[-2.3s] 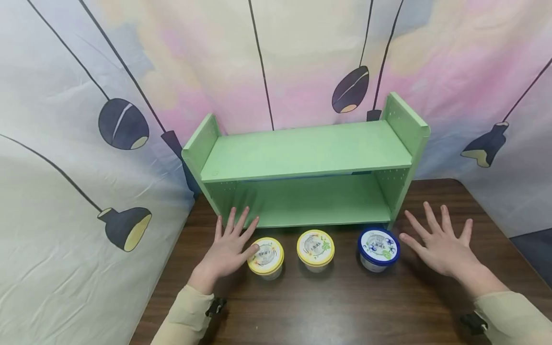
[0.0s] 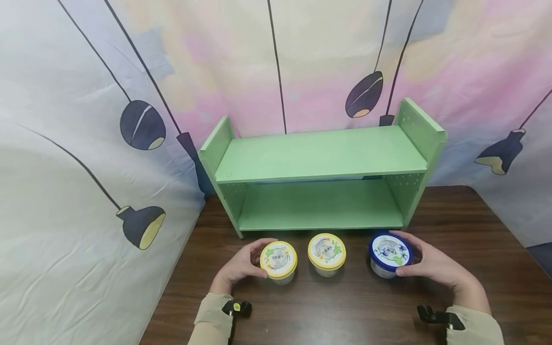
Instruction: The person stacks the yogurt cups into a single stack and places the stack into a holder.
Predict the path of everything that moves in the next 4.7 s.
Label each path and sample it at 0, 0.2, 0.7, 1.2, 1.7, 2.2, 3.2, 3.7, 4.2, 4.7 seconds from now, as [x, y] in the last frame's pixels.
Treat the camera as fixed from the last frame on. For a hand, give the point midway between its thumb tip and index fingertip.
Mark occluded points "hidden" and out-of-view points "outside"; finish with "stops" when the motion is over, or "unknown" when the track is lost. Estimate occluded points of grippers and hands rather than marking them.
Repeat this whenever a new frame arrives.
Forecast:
yogurt cup with blue lid: [390, 255] [390, 254] [388, 255] [388, 252] [380, 248] [367, 239] [326, 237] [300, 238] [286, 243] [281, 241]
right hand: [389, 250] [389, 249] [387, 251] [386, 249] [380, 243] [366, 235] [322, 233] [298, 232] [283, 238] [280, 237]

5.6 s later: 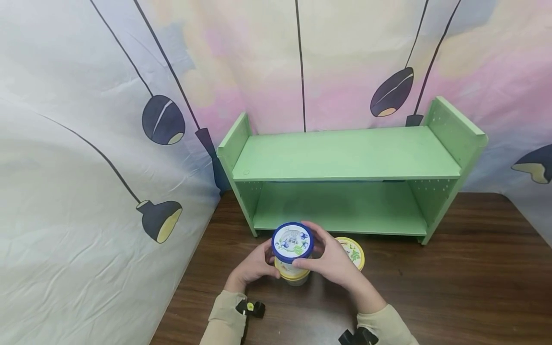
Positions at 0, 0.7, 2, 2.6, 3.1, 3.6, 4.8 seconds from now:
right hand: [291, 241] [291, 242] [292, 243] [297, 243] [308, 239] [333, 236] [344, 251]

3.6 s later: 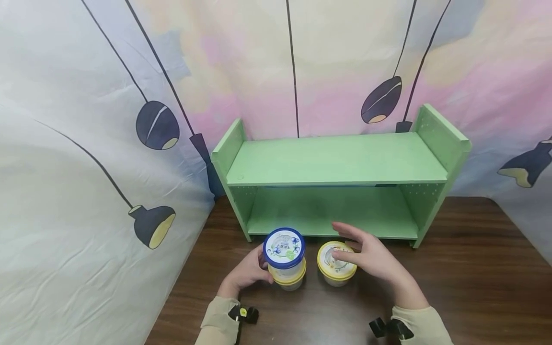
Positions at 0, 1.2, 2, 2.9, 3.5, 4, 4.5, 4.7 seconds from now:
right hand: [326, 239] [337, 254] [338, 259] stops

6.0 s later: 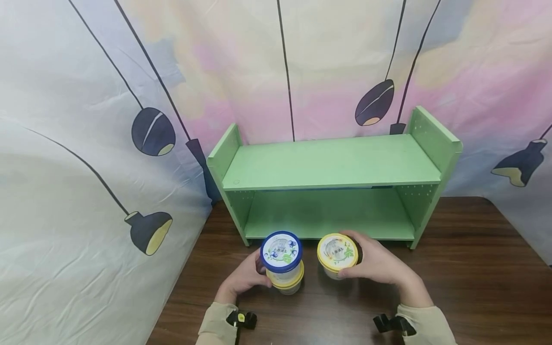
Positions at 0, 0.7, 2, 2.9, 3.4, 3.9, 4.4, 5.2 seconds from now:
yogurt cup with yellow lid: [337, 256] [334, 248] [333, 236] [312, 231] [298, 232] [288, 230] [284, 231] [279, 232]
right hand: [333, 254] [331, 246] [332, 236] [312, 230] [299, 229] [288, 228] [283, 227] [278, 228]

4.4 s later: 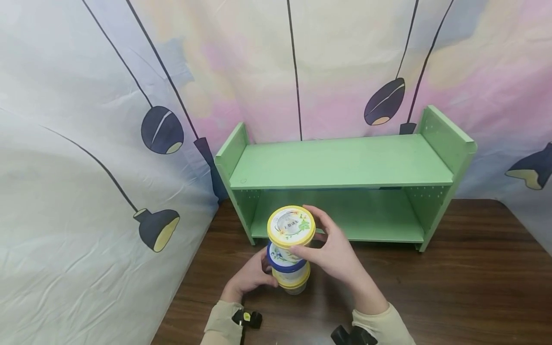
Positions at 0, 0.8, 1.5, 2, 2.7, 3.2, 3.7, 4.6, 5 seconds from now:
left hand: [277, 262] [277, 263] [277, 262] [277, 263] [252, 242] [228, 221] [210, 195] [217, 175] [219, 174]
right hand: [290, 227] [284, 228] [285, 227] [294, 228] [308, 238] [308, 247] [300, 261] [288, 267] [286, 271]

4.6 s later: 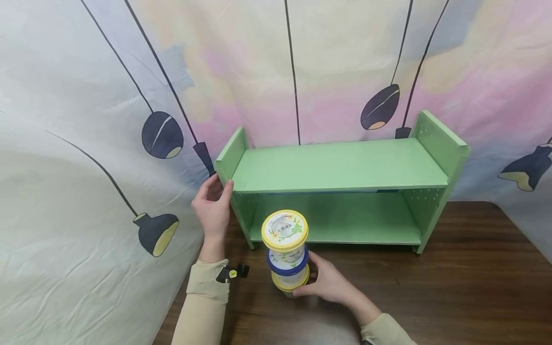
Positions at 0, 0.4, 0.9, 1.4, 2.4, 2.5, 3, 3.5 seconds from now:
yogurt cup with blue lid: [288, 268] [288, 268] [288, 268] [287, 267] [305, 248] [308, 244] [322, 221] [331, 187]
yogurt cup with yellow lid: [292, 287] [291, 286] [291, 286] [291, 285] [305, 271] [307, 268] [321, 249] [330, 220]
yogurt cup with yellow lid: [285, 236] [285, 236] [285, 236] [284, 235] [306, 212] [309, 208] [323, 180] [334, 136]
right hand: [288, 270] [286, 274] [286, 274] [286, 274] [301, 259] [304, 257] [318, 237] [328, 206]

